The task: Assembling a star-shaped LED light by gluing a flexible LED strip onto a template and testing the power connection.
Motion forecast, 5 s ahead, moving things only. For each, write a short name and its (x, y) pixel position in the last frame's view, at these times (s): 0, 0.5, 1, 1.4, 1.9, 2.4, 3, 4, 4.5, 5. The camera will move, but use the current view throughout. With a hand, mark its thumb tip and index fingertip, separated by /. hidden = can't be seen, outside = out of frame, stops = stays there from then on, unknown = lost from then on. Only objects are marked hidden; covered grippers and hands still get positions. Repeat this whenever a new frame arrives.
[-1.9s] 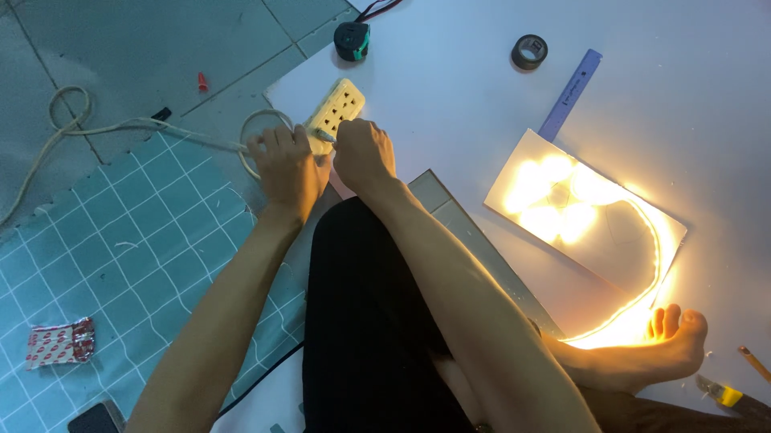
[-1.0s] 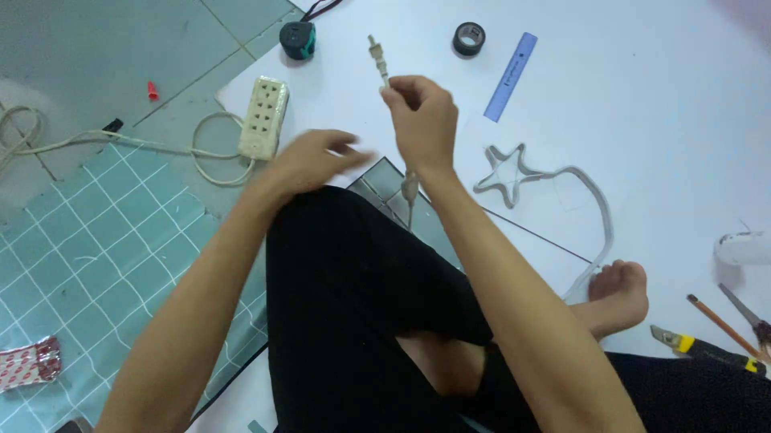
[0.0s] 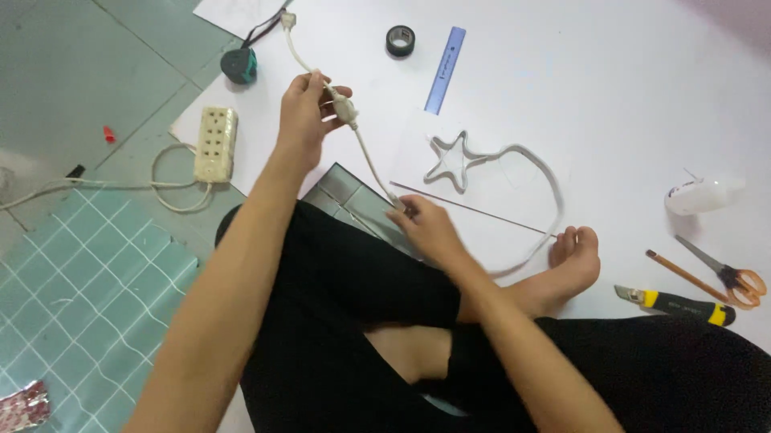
white power cord with plug: (345, 109) (323, 94) (305, 83) (329, 108) stops
star-shaped flexible LED strip: (453, 160) (451, 160) (453, 160) (457, 157) (464, 164) (472, 160) (451, 156) stops
white rectangular template board: (482, 174) (482, 174) (482, 174) (482, 174) (482, 174) (482, 174) (476, 171) (471, 172) (469, 171) (461, 172)
left hand: (315, 72)/(328, 85) (295, 62)/(305, 65) (290, 48)/(287, 56) (351, 68)/(316, 54) (456, 171)/(465, 137) (465, 176)/(466, 138) (514, 196)/(519, 165) (513, 182)/(515, 156) (506, 177)/(522, 154) (535, 182)/(519, 157)
right hand: (387, 213)/(396, 205) (385, 202)/(389, 206) (428, 213)/(428, 202) (514, 205)/(520, 188) (547, 207)/(551, 196) (548, 206)/(546, 197) (547, 180)/(545, 181) (518, 191)/(516, 190) (511, 188)/(512, 192) (598, 197)/(598, 195)

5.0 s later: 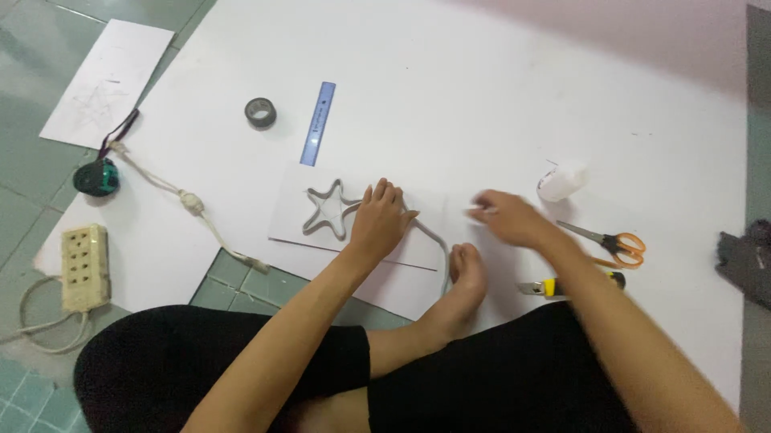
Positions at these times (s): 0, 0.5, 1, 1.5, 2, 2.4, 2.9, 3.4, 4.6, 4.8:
white plastic glue bottle: (561, 183) (564, 183) (499, 171) (444, 190) (445, 196) (441, 199) (439, 199) (439, 199) (505, 178) (502, 181)
left hand: (418, 212)/(399, 192) (416, 212)/(399, 193) (396, 216)/(395, 187) (395, 214)/(392, 179) (398, 215)/(388, 172) stops
right hand: (471, 213)/(475, 208) (536, 192)/(577, 181) (485, 186)/(507, 160) (437, 206)/(448, 175) (443, 213)/(447, 181) (443, 217)/(443, 184) (438, 216)/(438, 181) (437, 214)/(438, 182) (486, 183)/(521, 162) (492, 204)/(540, 195)

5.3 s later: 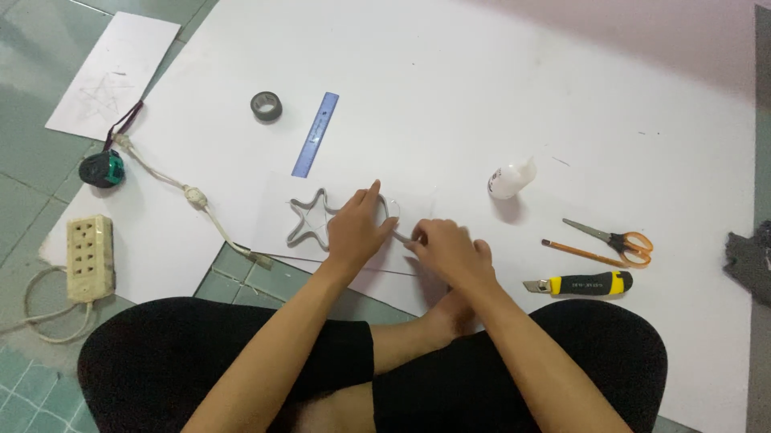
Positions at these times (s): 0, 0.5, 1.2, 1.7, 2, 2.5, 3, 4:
star-shaped flexible LED strip: (313, 219) (305, 225) (299, 237) stops
white rectangular template board: (343, 224) (338, 230) (331, 248) stops
left hand: (395, 220)/(378, 182) (386, 229)/(370, 190) (381, 245)/(366, 205) (370, 246)/(363, 215) (358, 230)/(372, 226) (360, 228)/(366, 230) (362, 227)/(365, 231) (369, 227)/(369, 226)
right hand: (412, 247)/(414, 241) (438, 219)/(437, 216) (402, 257)/(402, 251) (380, 256)/(383, 253) (387, 246)/(393, 246) (390, 246)/(394, 245) (382, 247)/(383, 248) (376, 254)/(378, 231)

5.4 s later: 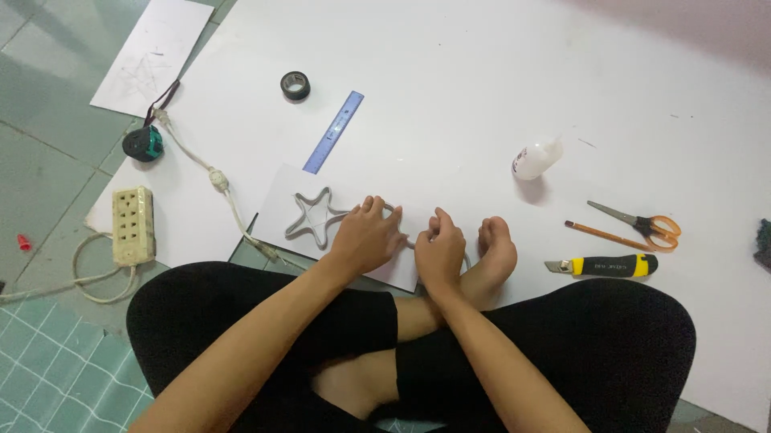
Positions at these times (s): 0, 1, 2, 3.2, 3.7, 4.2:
blue plastic ruler: (334, 132) (334, 132) (334, 132) (325, 169) (355, 102) (459, 164)
orange pencil: (608, 236) (608, 236) (523, 210) hidden hidden hidden
right hand: (429, 235)/(436, 213) (432, 222)/(435, 213) (530, 212)/(534, 208) (368, 175)/(369, 152) (394, 131)/(396, 118) (491, 184)/(496, 184)

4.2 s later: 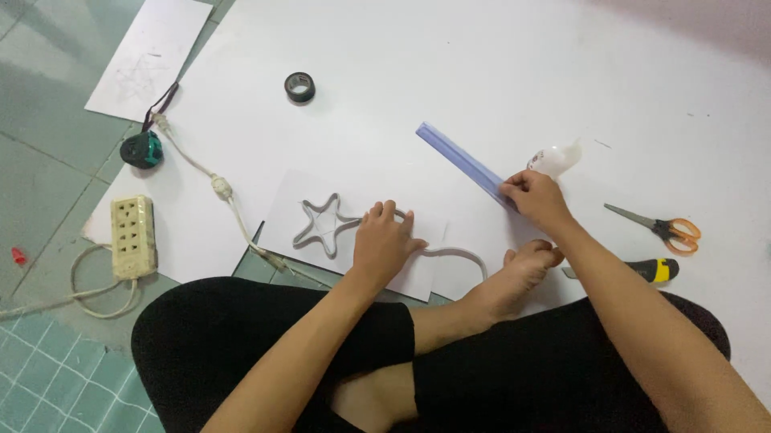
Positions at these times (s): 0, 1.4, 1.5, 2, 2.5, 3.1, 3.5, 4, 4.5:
blue plastic ruler: (469, 166) (476, 152) (490, 149) (426, 165) (484, 147) (438, 172) (494, 150) (492, 158) (505, 146)
right hand: (502, 186)/(507, 186) (495, 179)/(492, 179) (503, 178)/(502, 180) (457, 178)/(455, 177) (493, 179)/(489, 183) (464, 190)/(461, 198) (502, 179)/(495, 188) (503, 180)/(497, 190) (505, 172)/(502, 178)

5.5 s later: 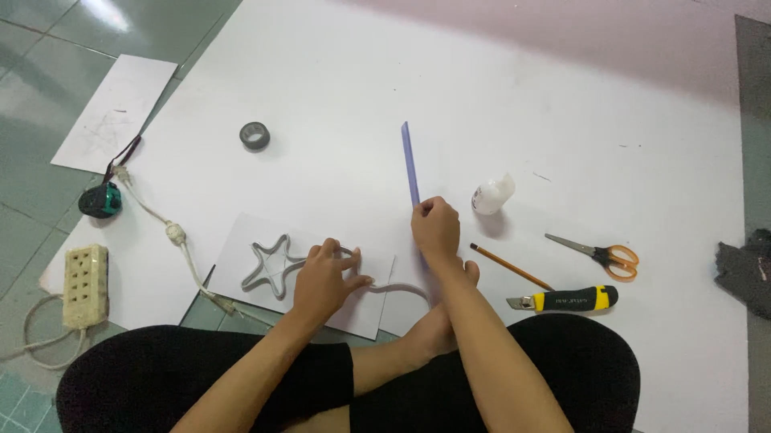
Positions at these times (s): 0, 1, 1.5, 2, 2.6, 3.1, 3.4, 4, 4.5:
white plastic glue bottle: (493, 195) (493, 195) (493, 195) (493, 195) (493, 195) (565, 193) (654, 248) (595, 216) (595, 216)
blue plastic ruler: (412, 180) (452, 190) (397, 188) (326, 192) stops
left hand: (371, 281)/(358, 256) (370, 280)/(358, 259) (370, 280)/(358, 257) (371, 281)/(359, 258) (370, 279)/(360, 261) (375, 282)/(361, 259) (373, 279)/(361, 256) (371, 282)/(344, 243) (371, 284)/(344, 241)
right hand: (421, 209)/(422, 211) (452, 211)/(447, 214) (405, 205)/(405, 206) (365, 204)/(356, 185) (559, 191)/(563, 167) (544, 200)/(577, 183) (635, 243)/(675, 242) (553, 234)/(623, 216) (365, 263)/(359, 255)

